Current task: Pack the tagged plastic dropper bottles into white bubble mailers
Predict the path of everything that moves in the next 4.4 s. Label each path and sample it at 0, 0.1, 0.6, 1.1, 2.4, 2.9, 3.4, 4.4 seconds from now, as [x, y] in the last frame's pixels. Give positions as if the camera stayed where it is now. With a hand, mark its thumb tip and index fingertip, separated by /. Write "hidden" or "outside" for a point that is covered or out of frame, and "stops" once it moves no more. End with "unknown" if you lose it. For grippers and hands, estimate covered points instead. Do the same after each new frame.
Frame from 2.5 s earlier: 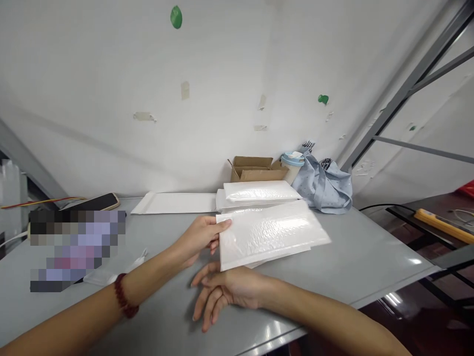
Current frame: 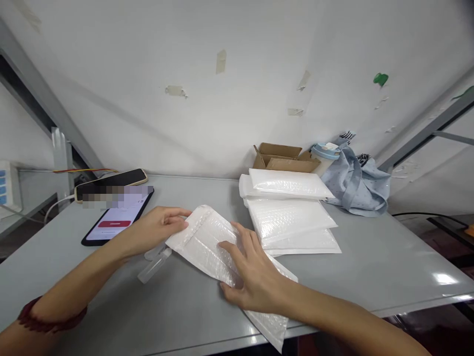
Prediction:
white bubble mailer: [226, 265] [227, 267] [235, 263] [246, 266] [256, 271] stops
clear plastic dropper bottle: [153, 252] [154, 252] [158, 249] [161, 247] [165, 251] hidden hidden hidden
clear plastic dropper bottle: [153, 267] [153, 267] [153, 267] [153, 267] [153, 267] [153, 267] [153, 267] [198, 238]
left hand: [192, 222]/[196, 215] [196, 232]/[203, 229] [209, 246]/[195, 254] [176, 232]/[173, 226] [179, 243]/[183, 231] [205, 242]/[201, 248] [178, 229]/[183, 223] [207, 239]/[207, 244]
right hand: [227, 286]/[219, 247] [227, 286]/[219, 247] [232, 284]/[219, 243] [229, 270]/[227, 234] [227, 273]/[227, 233] stops

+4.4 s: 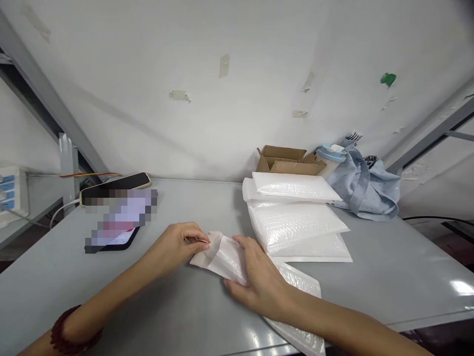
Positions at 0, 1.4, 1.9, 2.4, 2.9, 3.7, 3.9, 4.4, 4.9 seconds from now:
white bubble mailer: [259, 281] [264, 286] [255, 310] [259, 313] [251, 304] [242, 296] [236, 292] [238, 300] [226, 307]
right hand: [231, 282]/[231, 239] [229, 292]/[227, 247] [230, 272]/[231, 239] [236, 257]/[238, 263] [239, 245]/[243, 254] [247, 238]/[250, 248] [251, 236]/[252, 245] [240, 245]/[241, 236] [240, 263]/[234, 263]

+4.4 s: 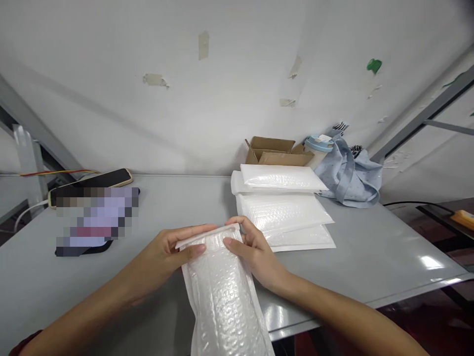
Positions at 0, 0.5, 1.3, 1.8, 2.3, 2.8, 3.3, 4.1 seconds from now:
white bubble mailer: [224, 295] [212, 303] [279, 225] [293, 211] [291, 210] [291, 210] [291, 210] [302, 220]
small stack of white bubble mailers: [279, 179] [279, 179] [279, 179] [279, 179] [279, 179] [279, 179] [286, 179] [286, 189]
left hand: [210, 246]/[218, 233] [200, 259]/[206, 253] [226, 218]/[220, 229] [262, 196]/[244, 207] [229, 207]/[221, 218] [214, 192]/[208, 200] [279, 189]/[271, 173] [310, 245]/[289, 219]
right hand: [224, 240]/[226, 231] [225, 258]/[219, 258] [222, 258]/[208, 269] [216, 276]/[207, 257] [215, 265]/[213, 250] [200, 286]/[202, 274] [218, 291]/[216, 296] [320, 239]/[311, 235]

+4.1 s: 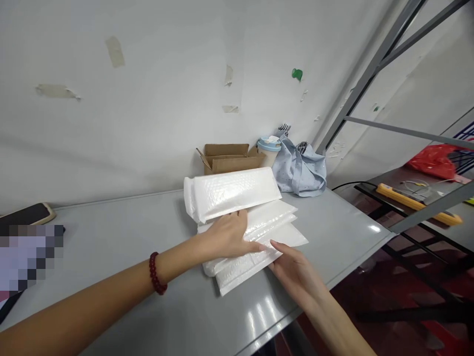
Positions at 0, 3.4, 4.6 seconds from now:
bunch of white bubble mailers: [256, 249] [170, 216] [77, 200]
right hand: [270, 239]/[263, 237] [154, 259]/[155, 232] [163, 245]/[188, 204]

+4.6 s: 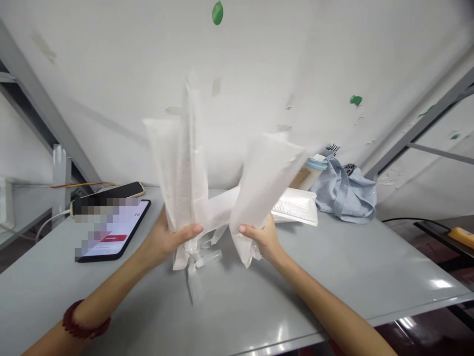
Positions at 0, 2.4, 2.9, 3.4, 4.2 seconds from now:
bunch of white bubble mailers: [181, 183] hidden [161, 172] [206, 187] [91, 134]
bunch of white bubble mailers: [263, 193] [271, 183] [246, 191] [234, 184] [225, 172]
right hand: [234, 228]/[247, 202] [238, 225]/[253, 196] [235, 226]/[250, 194] [203, 262]/[214, 188] [210, 200]/[224, 178]

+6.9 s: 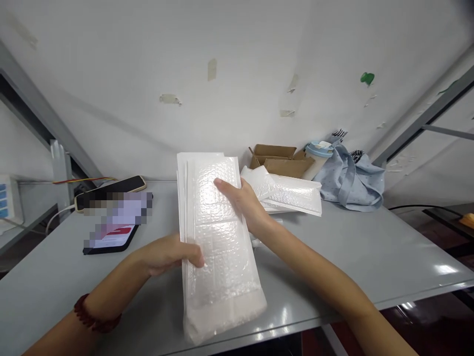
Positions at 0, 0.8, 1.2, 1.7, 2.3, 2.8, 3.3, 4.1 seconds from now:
bunch of white bubble mailers: [217, 242] [217, 183] [198, 182] [205, 181] [202, 190] [183, 177] [192, 180] [208, 186]
small stack of white bubble mailers: [283, 193] [283, 193] [283, 193] [283, 193] [283, 193] [283, 193] [283, 193] [296, 194]
left hand: [205, 262]/[219, 245] [194, 202]/[188, 191] [169, 198]/[157, 181] [180, 199]/[173, 185] [183, 206]/[178, 192] [166, 179]/[160, 179] unknown
right hand: [215, 180]/[211, 179] [252, 156]/[264, 143] [234, 180]/[242, 164] [235, 175]/[243, 162] [232, 185]/[239, 157] [270, 146]/[280, 136] [296, 134]/[306, 126] [308, 214]/[306, 184]

